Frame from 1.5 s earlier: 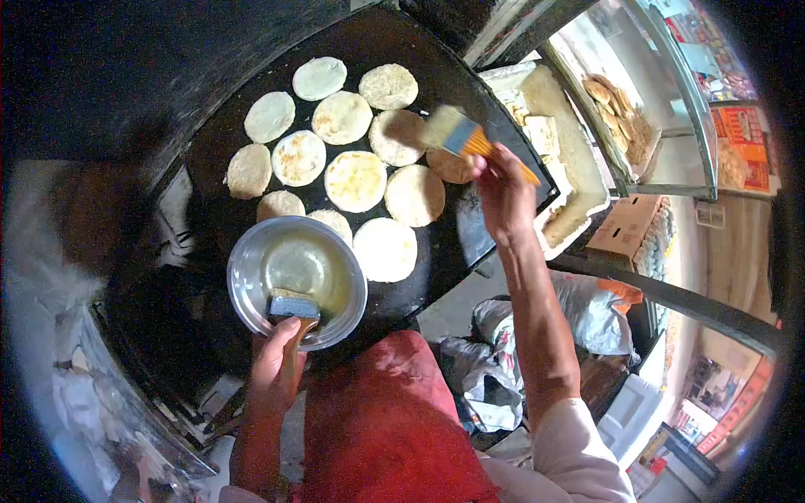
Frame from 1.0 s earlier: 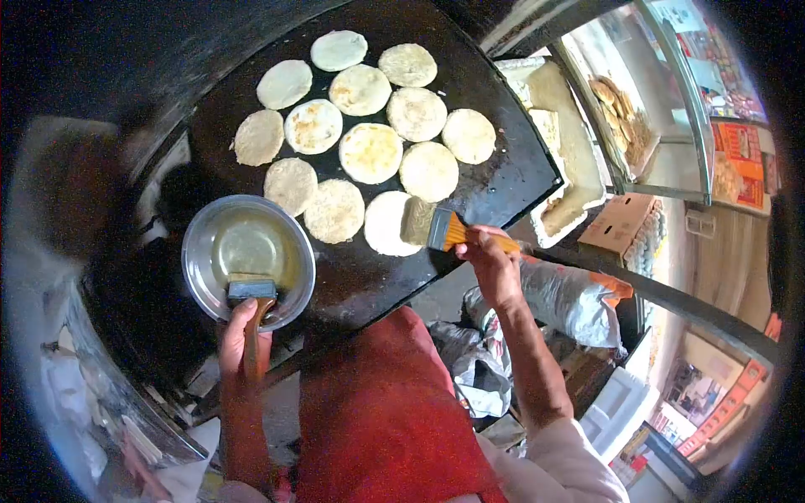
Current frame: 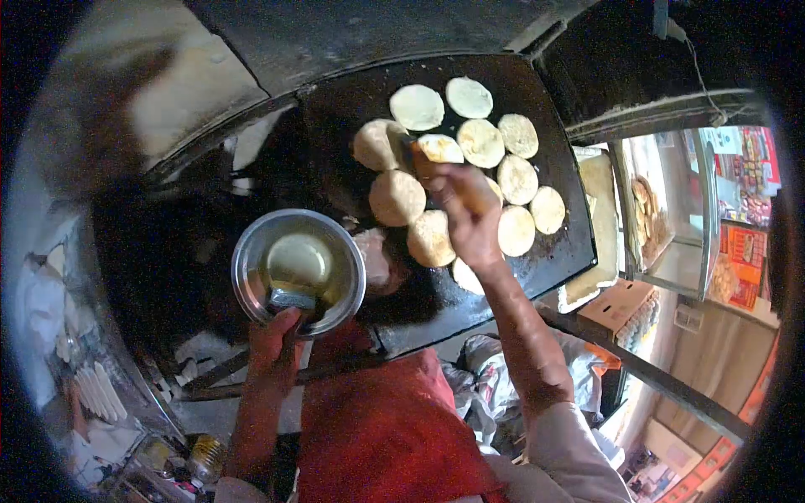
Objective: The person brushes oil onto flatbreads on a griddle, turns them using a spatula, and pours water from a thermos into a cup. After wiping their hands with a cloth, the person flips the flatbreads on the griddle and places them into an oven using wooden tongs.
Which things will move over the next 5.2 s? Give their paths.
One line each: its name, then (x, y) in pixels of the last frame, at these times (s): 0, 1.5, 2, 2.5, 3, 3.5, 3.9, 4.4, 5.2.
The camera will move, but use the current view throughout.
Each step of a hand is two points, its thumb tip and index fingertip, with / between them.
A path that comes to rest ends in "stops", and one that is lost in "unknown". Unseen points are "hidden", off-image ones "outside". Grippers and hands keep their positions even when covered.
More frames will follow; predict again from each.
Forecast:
orange-handled pastry brush: (428, 166) (533, 153) (525, 191) (546, 269) (362, 446) (207, 407) (111, 372) (101, 360) (101, 360)
dark brown-handled pastry brush: (291, 314) (310, 257) (305, 293) (311, 333) (319, 428) (207, 420) (112, 383) (110, 370) hidden
steel oil bowl: (298, 273) (328, 214) (319, 254) (333, 301) (326, 419) (188, 403) (103, 374) (95, 360) (95, 360)
long metal tongs: hidden hidden hidden hidden hidden (126, 400) (126, 400) (110, 377) (327, 411)
left hand: (292, 311)/(298, 310) (306, 258)/(312, 252) (301, 294)/(309, 282) (312, 331)/(307, 293) (322, 427)/(330, 408) (202, 416)/(204, 405) (127, 389)/(116, 382) (108, 380)/(115, 371) (220, 418)/(227, 413)
right hand: (440, 187)/(437, 174) (522, 178)/(527, 164) (506, 223)/(511, 202) (526, 295)/(534, 280) (385, 460)/(373, 453) (337, 454)/(328, 439) (242, 440)/(238, 428) (140, 406)/(129, 396) (347, 442)/(350, 436)

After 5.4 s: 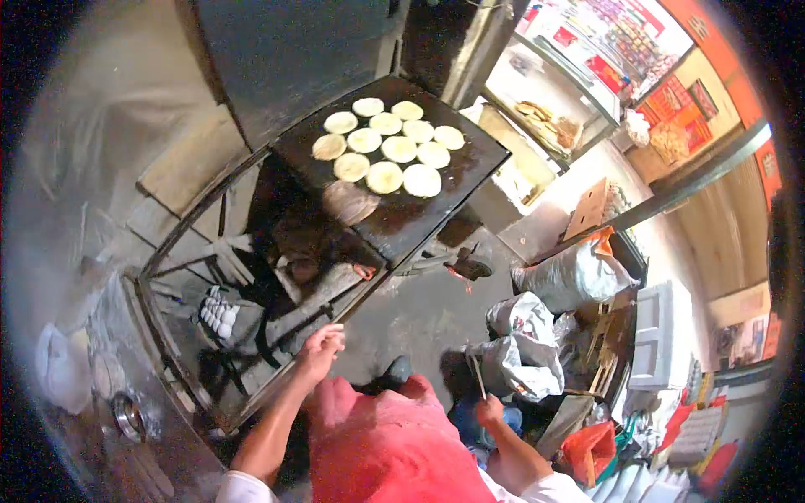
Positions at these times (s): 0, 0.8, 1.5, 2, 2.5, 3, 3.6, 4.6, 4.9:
long metal tongs: (479, 380) (455, 397) (417, 278) (467, 270) (476, 341) (490, 327) (498, 300) (527, 420) (555, 487)
black square griddle plate: (390, 160) (390, 160) (336, 208) (294, 238) (285, 254) (318, 225) (414, 157) (403, 159) (403, 159)
brown folded rag: (351, 201) (351, 207) (262, 278) (216, 330) (215, 332) (236, 305) (343, 202) (355, 201) (355, 201)
left hand: (339, 337)/(341, 327) (360, 202)/(353, 195) (270, 267)/(265, 268) (216, 307)/(212, 312) (190, 302)/(204, 313) (221, 271)/(241, 277) (340, 170)/(349, 179) (427, 329)/(427, 335) (461, 362)/(462, 365)
right hand: (480, 400)/(480, 403) (446, 422)/(443, 426) (434, 325)/(431, 321) (466, 315)/(462, 316) (482, 369)/(479, 374) (497, 357)/(496, 361) (501, 326)/(500, 331) (495, 435)/(488, 434) (539, 482)/(535, 481)

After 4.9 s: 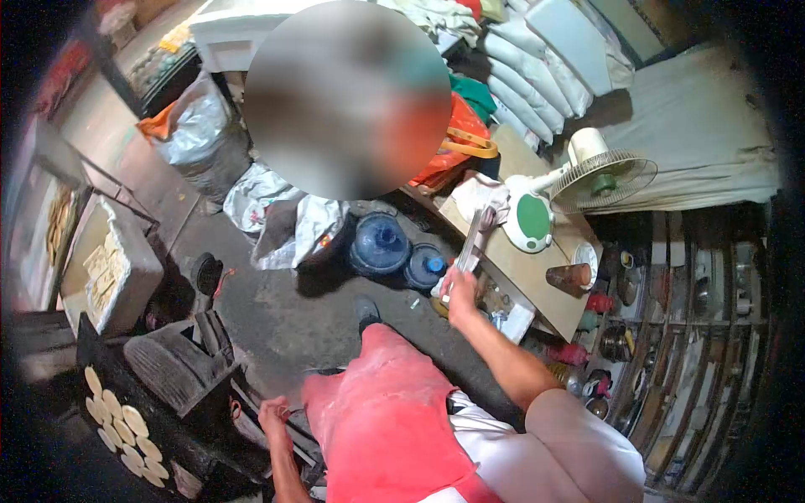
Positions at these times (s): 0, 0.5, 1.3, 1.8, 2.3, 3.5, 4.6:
brown tea cup: (569, 277) (569, 277) (572, 275) (603, 300) (700, 434) hidden hidden
left hand: (276, 403)/(279, 403) (311, 389)/(311, 388) (393, 416)/(391, 414) (438, 430)/(435, 428) (419, 442)/(417, 440) (394, 432)/(393, 430) (398, 433)/(397, 431)
right hand: (454, 268)/(450, 272) (466, 269)/(463, 265) (560, 278)/(573, 270) (583, 312)/(592, 284) (678, 424)/(699, 419) unknown

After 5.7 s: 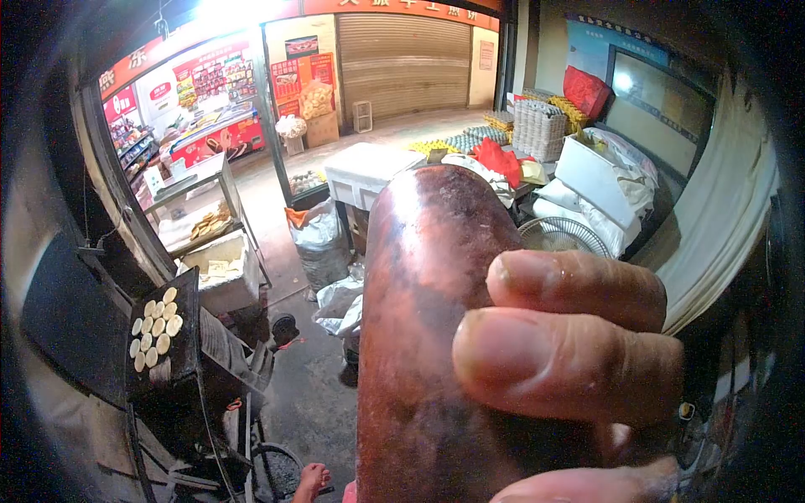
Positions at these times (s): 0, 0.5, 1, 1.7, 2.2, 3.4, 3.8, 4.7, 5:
brown tea cup: (450, 340) hidden hidden hidden hidden hidden (459, 225) (542, 397) (554, 395)
left hand: (323, 467)/(324, 466) (324, 464)/(325, 464) (323, 462)/(324, 463) (322, 459)/(322, 459) (323, 458)/(323, 458) (325, 451)/(327, 452) (323, 452)/(325, 452) (356, 460)/(357, 461) (361, 467)/(364, 469)

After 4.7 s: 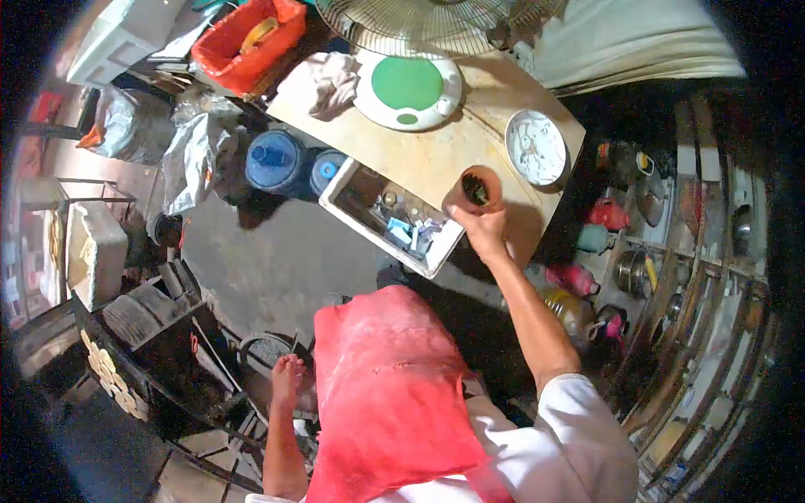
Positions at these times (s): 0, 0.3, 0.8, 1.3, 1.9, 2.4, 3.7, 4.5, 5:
brown tea cup: (473, 192) (490, 175) stops
pink thermos flask: (570, 278) (570, 278) (570, 278) (570, 278) (570, 278) (564, 255) (564, 281) (556, 254) (564, 247)
round cork stopper: hidden hidden hidden hidden (582, 273) (585, 263) (582, 276) (526, 288) (537, 280)
left hand: (293, 359)/(295, 358) (304, 359)/(308, 357) (303, 338)/(306, 334) (374, 299)/(375, 302) (460, 351)/(452, 358) (446, 346)/(442, 350) (592, 292)/(587, 264) (531, 283)/(526, 282) (542, 284)/(534, 274)
right hand: (454, 209)/(473, 179) (472, 183)/(481, 176) (460, 341)/(466, 333) (504, 355)/(502, 354) (562, 273)/(561, 275) (560, 261)/(556, 260) (597, 310)/(603, 308) (585, 261)/(589, 268) (579, 237)/(584, 239)

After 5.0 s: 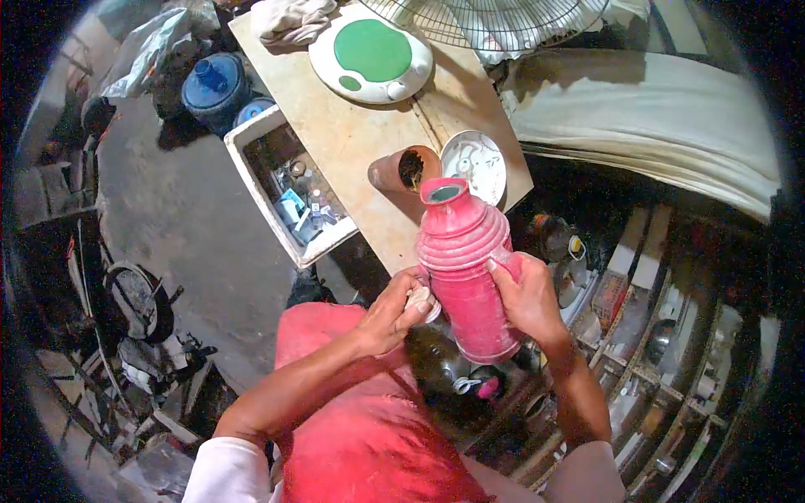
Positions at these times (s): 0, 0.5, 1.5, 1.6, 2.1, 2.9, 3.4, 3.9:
pink thermos flask: (468, 274) (474, 273) (474, 270) (471, 265) (461, 291) (466, 311) (453, 303) (453, 320)
round cork stopper: (423, 302) (426, 300) (429, 302) (425, 300) (466, 304) (472, 311) (456, 302) (465, 337)
left hand: (426, 306)/(420, 291) (427, 301)/(425, 288) (433, 308)/(426, 294) (429, 304)/(422, 287) (487, 327)/(484, 288) (481, 339)/(476, 320) (398, 364)/(392, 355) (421, 362)/(416, 353)
right hand: (493, 262)/(498, 269) (495, 253)/(503, 264) (494, 255)/(504, 269) (497, 266)/(503, 279) (508, 343)/(514, 347) (495, 330)/(496, 331) (474, 316)/(474, 316) (478, 345)/(475, 339)

